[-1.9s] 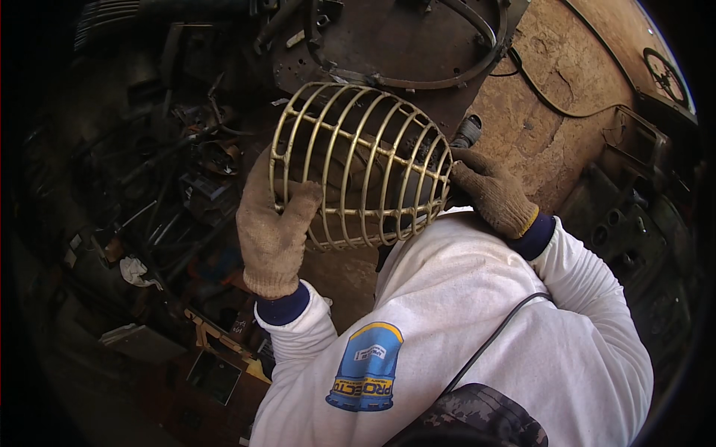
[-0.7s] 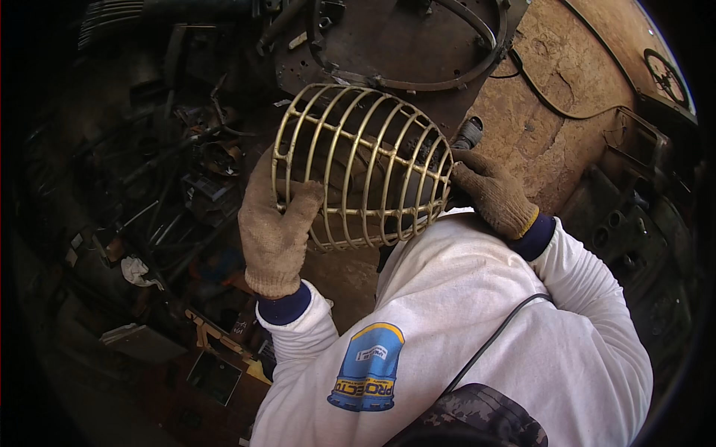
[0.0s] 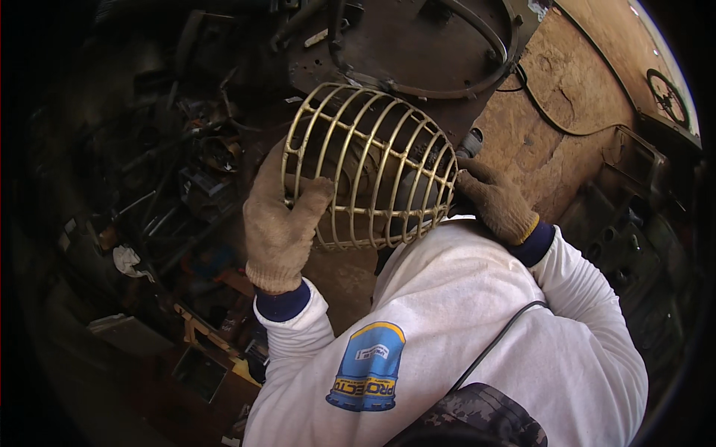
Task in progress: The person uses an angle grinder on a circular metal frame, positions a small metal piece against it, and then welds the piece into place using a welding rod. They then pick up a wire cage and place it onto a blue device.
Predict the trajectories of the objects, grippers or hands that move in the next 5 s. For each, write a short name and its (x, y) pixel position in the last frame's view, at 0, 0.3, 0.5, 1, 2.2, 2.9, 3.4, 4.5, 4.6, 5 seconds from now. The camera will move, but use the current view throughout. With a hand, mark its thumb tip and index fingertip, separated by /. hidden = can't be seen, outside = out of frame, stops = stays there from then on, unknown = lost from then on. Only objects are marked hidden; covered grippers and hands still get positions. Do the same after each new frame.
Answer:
gold wire cage: (368, 168) (371, 169) (369, 169) (369, 171) (370, 168) (369, 168) (374, 165) (283, 263) (275, 265) (258, 276)
left hand: (333, 178)/(304, 139) (336, 180)/(306, 144) (330, 177)/(300, 142) (335, 178)/(300, 141) (330, 179)/(305, 139) (330, 178)/(306, 140) (333, 176)/(314, 137) (318, 253)/(304, 238) (320, 254)/(307, 233) (281, 280)/(276, 263)
right hand: (458, 176)/(446, 163) (463, 176)/(447, 164) (461, 172)/(448, 163) (459, 174)/(444, 164) (472, 166)/(448, 162) (459, 174)/(443, 162) (459, 162)/(445, 158) (322, 252)/(327, 231) (315, 259)/(321, 237) (279, 295)/(282, 285)

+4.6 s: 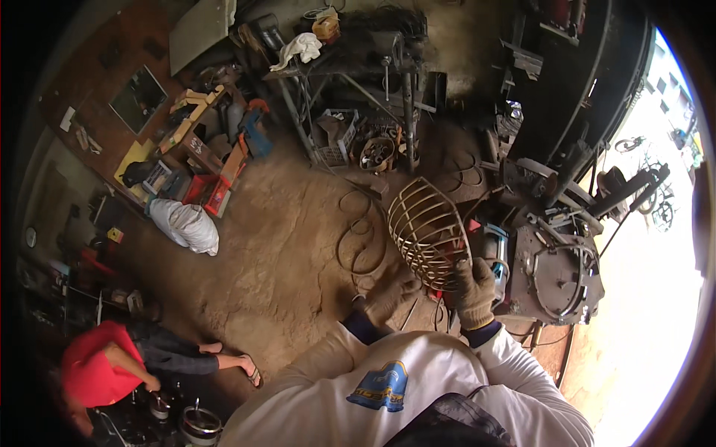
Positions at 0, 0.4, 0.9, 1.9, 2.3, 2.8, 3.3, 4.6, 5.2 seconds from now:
gold wire cage: (428, 232) (347, 204) (277, 189) (218, 157) (218, 134) (222, 98) (238, 72) (288, 24) (292, 9)
left hand: (407, 264)/(407, 251) (336, 225)/(346, 219) (273, 202)/(281, 198) (218, 161)/(217, 164) (215, 139)/(215, 140) (220, 103)/(221, 100) (231, 72)/(237, 73) (285, 34)/(283, 28) (293, 19)/(288, 13)
right hand: (459, 263)/(453, 264) (352, 228)/(354, 229) (278, 202)/(285, 205) (253, 132)/(259, 136) (239, 102)/(243, 107) (257, 66)/(256, 68) (263, 45)/(267, 48) (379, 23)/(383, 20) (305, 11)/(308, 6)

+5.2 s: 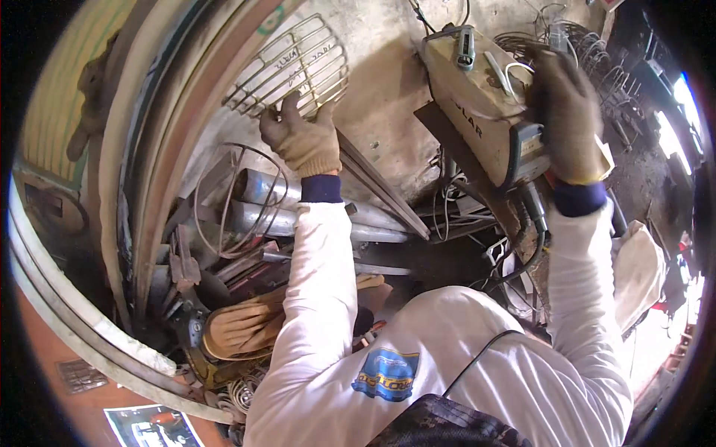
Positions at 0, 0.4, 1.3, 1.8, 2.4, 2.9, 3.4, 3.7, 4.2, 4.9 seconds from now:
gold wire cage: (291, 70) (241, 91) (238, 99) stops
dark bent metal rod frame: (439, 15) (331, 29) (324, 42) (324, 40) (322, 54) (318, 54) (316, 54) (318, 52) (324, 57) (323, 58)
left hand: (323, 108)/(287, 97) (282, 114)/(244, 114) (278, 115)/(239, 119) (274, 128)/(245, 119) (280, 126)/(242, 118) (280, 127)/(241, 120) stops
right hand: (528, 82)/(524, 52) (367, 38)/(359, 33) (344, 56)/(359, 34) (338, 63)/(354, 36) (338, 82)/(340, 63) (337, 81)/(335, 61) (336, 82)/(334, 61) (336, 81)/(334, 60) (339, 85)/(339, 64) (338, 88)/(339, 64)

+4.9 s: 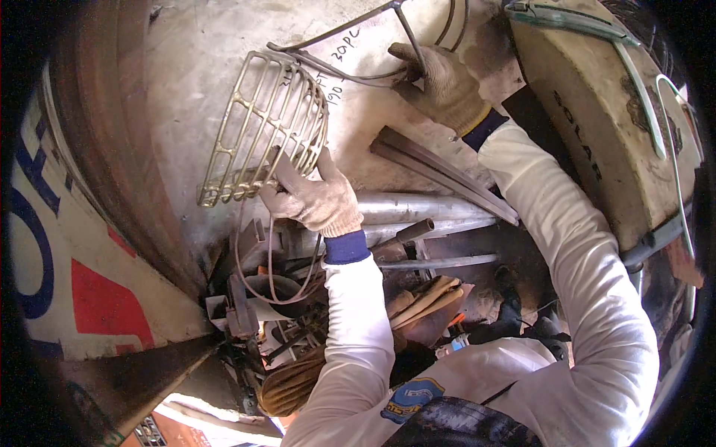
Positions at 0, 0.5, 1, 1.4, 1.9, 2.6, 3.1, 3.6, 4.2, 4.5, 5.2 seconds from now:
gold wire cage: (266, 129) (267, 128) (267, 129) (266, 128) (268, 127) (268, 128) (267, 128) (265, 130) (272, 125) (246, 124) (298, 181)
dark bent metal rod frame: (369, 40) (360, 40) (361, 40) (361, 38) (361, 38) (361, 39) (359, 39) (359, 37) (448, 132) (634, 378) hidden
left hand: (325, 150)/(275, 153) (325, 149)/(273, 153) (326, 148)/(274, 153) (327, 146)/(274, 155) (324, 147)/(277, 154) (324, 147)/(277, 155) (325, 146)/(273, 154) (323, 149)/(278, 158) (308, 140)/(277, 146) (301, 124)/(258, 132) (383, 205)/(307, 218)
right hand: (400, 82)/(392, 49) (396, 81)/(383, 49) (397, 82)/(382, 47) (395, 81)/(382, 46) (396, 80)/(382, 48) (393, 79)/(382, 46) (393, 80)/(382, 48) (391, 84)/(383, 50) (420, 271)/(458, 190) (530, 428)/(635, 391) unknown

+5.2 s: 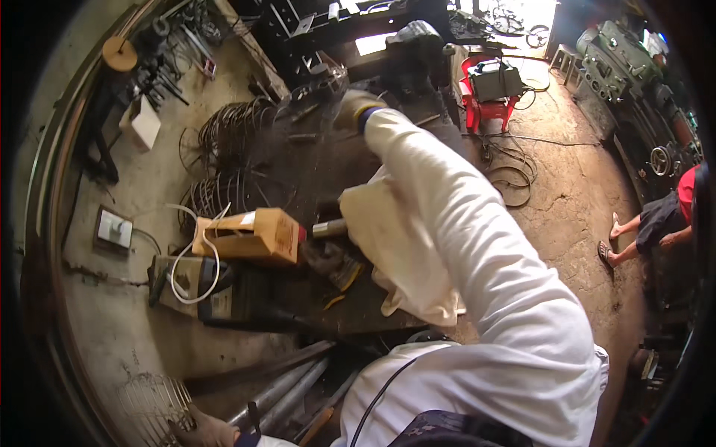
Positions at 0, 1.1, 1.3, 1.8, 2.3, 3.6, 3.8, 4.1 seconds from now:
gold wire cage: (157, 408) outside outside (596, 201) (588, 127) (537, 43) (532, 42) (528, 39)
left hand: (189, 400)/(173, 422) outside (374, 432)/outside (596, 247)/(591, 219) (588, 158)/(584, 142) (530, 40)/(527, 45) (527, 36)/(522, 39) (522, 32)/(517, 34)
right hand: (339, 126)/(350, 114) (516, 283)/(517, 269) (521, 302)/(521, 287) (629, 216)/(607, 202) (608, 130)/(600, 138) (549, 40)/(544, 45) (543, 40)/(540, 45) (540, 42)/(537, 44)

